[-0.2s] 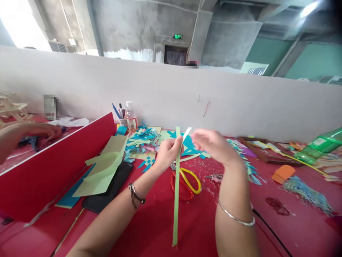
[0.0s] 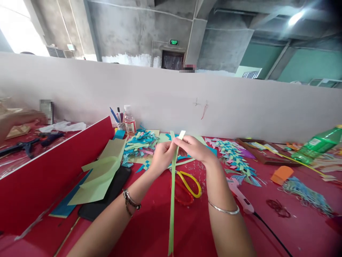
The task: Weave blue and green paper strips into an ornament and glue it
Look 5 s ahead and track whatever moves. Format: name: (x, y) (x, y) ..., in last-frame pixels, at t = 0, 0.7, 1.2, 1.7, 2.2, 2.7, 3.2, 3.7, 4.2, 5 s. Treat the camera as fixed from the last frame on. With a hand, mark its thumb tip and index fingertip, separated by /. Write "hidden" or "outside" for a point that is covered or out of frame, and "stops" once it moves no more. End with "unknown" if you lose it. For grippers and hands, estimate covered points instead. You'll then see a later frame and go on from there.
light green paper strips: (173, 182) (166, 176) (167, 171) (166, 166) (163, 163) (164, 162) (164, 160) (161, 162) (163, 162) (161, 154)
left hand: (178, 140)/(180, 157) (170, 137)/(172, 152) (169, 137)/(170, 153) (170, 137)/(171, 151) (169, 139)/(169, 151) (165, 136)/(168, 151) (165, 139)/(166, 149) (165, 138)/(162, 148) (167, 138)/(167, 149) (166, 136)/(169, 149)
right hand: (173, 139)/(180, 150) (171, 137)/(174, 146) (169, 138)/(172, 146) (170, 135)/(173, 143) (169, 136)/(172, 145) stops

